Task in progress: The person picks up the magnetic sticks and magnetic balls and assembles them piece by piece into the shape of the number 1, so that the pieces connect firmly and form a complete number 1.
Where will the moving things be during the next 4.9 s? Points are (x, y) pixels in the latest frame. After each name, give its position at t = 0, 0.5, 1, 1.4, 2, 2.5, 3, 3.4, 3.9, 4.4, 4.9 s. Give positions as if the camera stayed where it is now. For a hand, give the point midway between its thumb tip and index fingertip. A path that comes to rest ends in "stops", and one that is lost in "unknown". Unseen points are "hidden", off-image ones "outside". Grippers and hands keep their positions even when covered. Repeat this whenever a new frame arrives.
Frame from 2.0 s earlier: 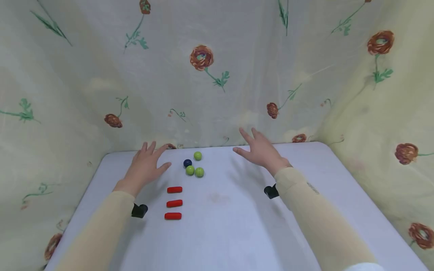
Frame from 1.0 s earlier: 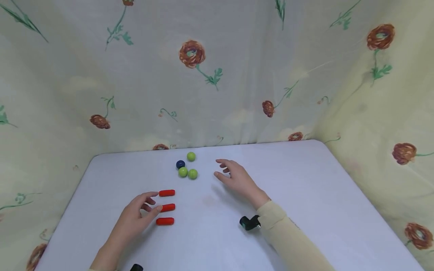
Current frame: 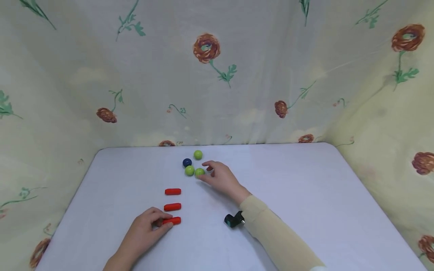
green magnetic ball: (200, 173) (201, 173) (216, 174) (226, 179) (227, 178) (228, 178) (230, 179) stops
red magnetic stick: (172, 221) (173, 221) (172, 221) (172, 220) (180, 216) (205, 206) (214, 197) (216, 193) (222, 190) stops
left hand: (181, 216) (181, 216) (180, 216) (181, 216) (188, 213) (210, 205) (219, 195) (221, 193) (226, 188) stops
right hand: (206, 168) (205, 170) (219, 171) (229, 176) (231, 176) (232, 176) (234, 177) stops

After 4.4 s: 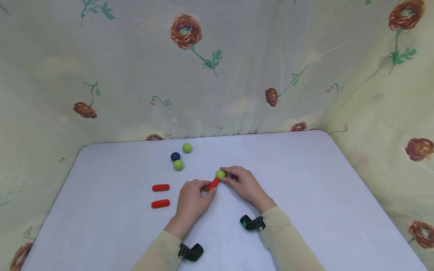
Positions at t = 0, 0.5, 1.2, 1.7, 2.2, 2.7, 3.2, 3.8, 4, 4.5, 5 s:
green magnetic ball: (178, 165) (178, 165) (178, 165) (178, 165) (178, 164) (180, 167) (186, 171) (193, 182) (200, 187) (205, 194) (209, 198)
left hand: (219, 182) (220, 184) (211, 178) (183, 162) (186, 162) (187, 165) (195, 168) (201, 178) (208, 183) (211, 190) (215, 196)

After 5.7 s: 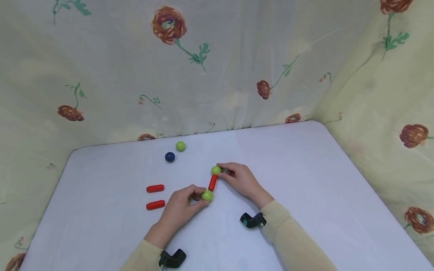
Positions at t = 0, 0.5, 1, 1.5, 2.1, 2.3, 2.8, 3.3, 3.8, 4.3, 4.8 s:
red magnetic stick: (155, 205) (155, 205) (155, 205) (155, 205) (155, 205) (155, 205) (156, 208) (165, 209) (186, 209) (202, 207) (211, 202)
left hand: (213, 194) (213, 194) (214, 194) (213, 193) (183, 190) (173, 192) (166, 199) (175, 201) (193, 202) (208, 202) (213, 199)

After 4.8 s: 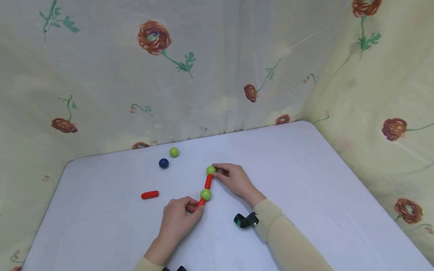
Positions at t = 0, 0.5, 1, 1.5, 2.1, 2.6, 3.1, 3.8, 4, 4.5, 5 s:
green magnetic ball: (205, 195) (205, 195) (206, 193) (206, 192) (206, 192) (206, 189) (205, 185) stops
dark blue magnetic ball: (163, 163) (163, 163) (163, 163) (163, 163) (163, 163) (163, 163) (163, 163) (163, 162) (163, 162) (166, 167) (168, 183)
left hand: (206, 201) (207, 201) (208, 199) (207, 203) (209, 203) (205, 200) (175, 173) (173, 159) (173, 160) (176, 164) (178, 180)
right hand: (217, 168) (220, 174) (214, 190) (213, 190) (213, 189) (213, 187) (212, 183) stops

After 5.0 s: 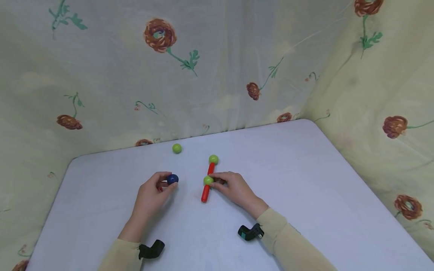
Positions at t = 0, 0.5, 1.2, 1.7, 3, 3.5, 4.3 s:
dark blue magnetic ball: (172, 179) (185, 198) (194, 206) (199, 206) (203, 204) (203, 205) (204, 197)
left hand: (182, 176) (193, 194) (202, 203) (207, 204) (209, 201) (209, 201) (175, 187)

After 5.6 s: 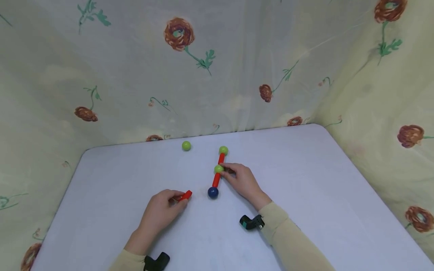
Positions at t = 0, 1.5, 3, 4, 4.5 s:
red magnetic stick: (184, 197) (207, 201) (209, 204) stops
left hand: (192, 195) (212, 200) (213, 204) (192, 160) (194, 144)
right hand: (224, 167) (227, 169) (220, 189) stops

